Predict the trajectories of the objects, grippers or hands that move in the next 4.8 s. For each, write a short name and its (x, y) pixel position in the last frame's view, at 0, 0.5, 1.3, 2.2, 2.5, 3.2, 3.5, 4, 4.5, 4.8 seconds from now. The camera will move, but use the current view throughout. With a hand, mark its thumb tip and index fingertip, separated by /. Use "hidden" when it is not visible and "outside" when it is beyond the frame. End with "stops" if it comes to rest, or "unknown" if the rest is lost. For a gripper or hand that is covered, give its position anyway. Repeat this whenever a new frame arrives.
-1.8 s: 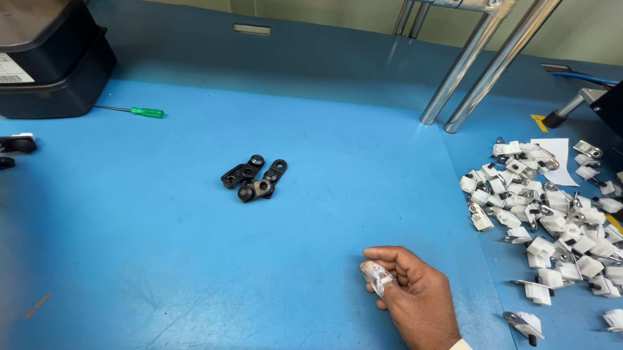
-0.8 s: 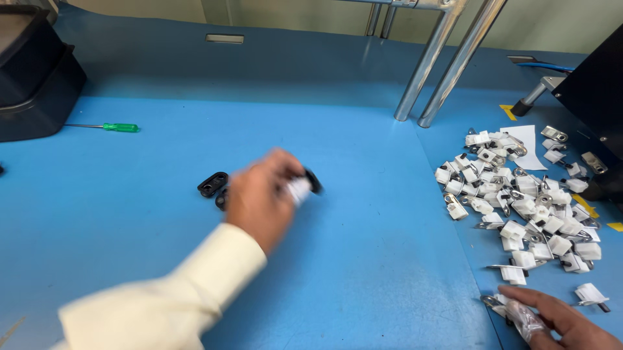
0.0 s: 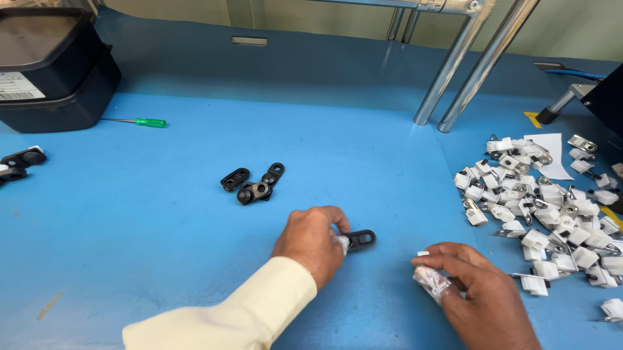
black oval plastic part: (358, 239) (364, 243) (364, 245) hidden hidden (389, 274) (391, 270) (387, 264) (381, 259) (373, 260)
white plastic block with metal bracket: (423, 258) (428, 260) (444, 274) (400, 251) (396, 255) (394, 246) (397, 245) (393, 244) (385, 239) (376, 242)
left hand: (342, 239)/(346, 233) (348, 240)/(353, 217) (350, 243)/(348, 236) (373, 258)/(370, 256) (368, 256)/(368, 258) (364, 262)/(374, 251) (363, 261)/(367, 250) (371, 249)/(365, 242) (370, 237)/(360, 236) (357, 231)/(354, 236)
right hand: (445, 293)/(414, 261) (432, 286)/(427, 250) (449, 302)/(453, 276) (398, 263)/(402, 237) (409, 277)/(393, 245) (398, 262)/(388, 236) (399, 256)/(383, 231) (391, 251)/(382, 228) (388, 237)/(380, 219) (380, 239)/(372, 219)

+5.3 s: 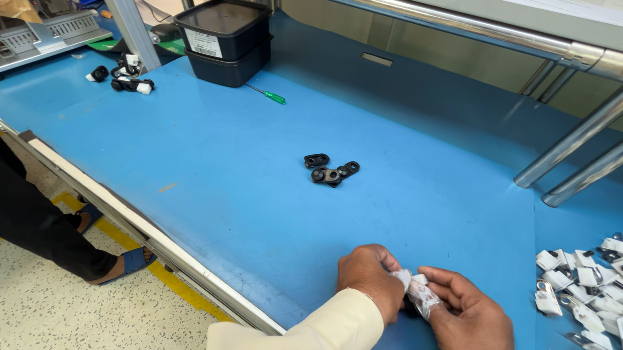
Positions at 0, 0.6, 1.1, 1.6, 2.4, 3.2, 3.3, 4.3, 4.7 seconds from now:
black oval plastic part: (410, 307) (414, 318) (411, 315) (412, 310) (409, 325) hidden hidden (410, 312) (397, 285)
white plastic block with metal bracket: (419, 281) (421, 292) (421, 301) (420, 304) (417, 309) (417, 311) (415, 309) (420, 313) (408, 286)
left hand: (402, 277)/(397, 278) (399, 280)/(399, 287) (413, 318)/(409, 293) (405, 318)/(396, 306) (397, 311)/(396, 303) (407, 319)/(390, 313) (404, 319)/(390, 311) (409, 338)/(403, 319) (393, 313)/(406, 274)
right hand: (428, 298)/(424, 271) (431, 305)/(424, 281) (445, 316)/(431, 297) (428, 307)/(427, 293) (431, 319)/(427, 297) (418, 319)/(426, 299) (417, 316)/(425, 300) (438, 308)/(428, 303) (448, 294)/(434, 300)

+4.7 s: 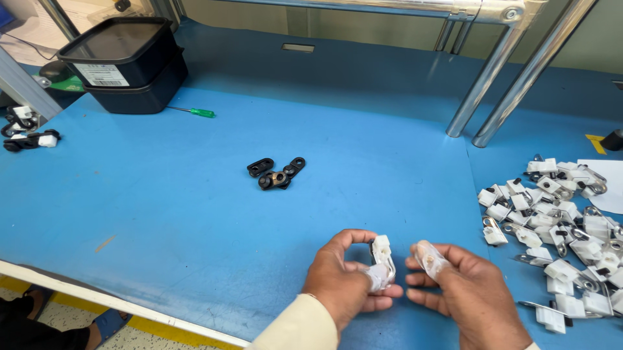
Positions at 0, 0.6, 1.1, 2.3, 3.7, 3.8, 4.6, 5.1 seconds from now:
black oval plastic part: (373, 255) (387, 262) (384, 260) (381, 258) (383, 257) (390, 263) (414, 268) (420, 280)
white plastic block with metal bracket: (383, 252) (395, 263) (393, 260) (390, 259) (393, 257) (401, 262) (408, 262) (418, 264)
left hand: (375, 280)/(378, 242) (392, 288)/(394, 252) (396, 281)/(390, 250) (394, 275)/(387, 247) (400, 272)/(384, 249) (397, 285)/(389, 250) (397, 262)/(405, 271) (391, 266)/(416, 280)
right hand: (419, 247)/(409, 257) (414, 261)/(399, 270) (408, 261)/(394, 268) (420, 259)/(399, 271) (418, 272)/(404, 274) (426, 274)/(413, 279) (450, 258)/(433, 281) (440, 278)/(428, 287)

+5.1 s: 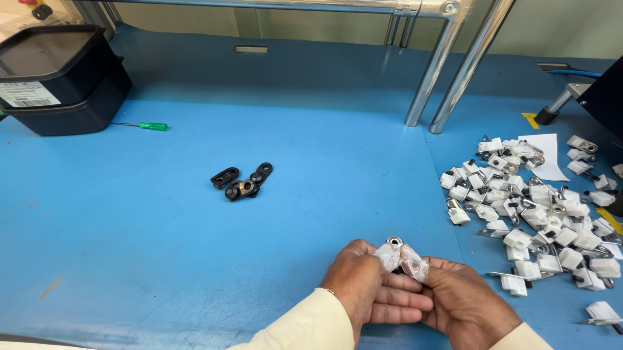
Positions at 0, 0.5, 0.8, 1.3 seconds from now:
left hand: (369, 256)/(393, 265) (380, 250)/(379, 264) (379, 267)/(389, 269) (389, 265)/(399, 266)

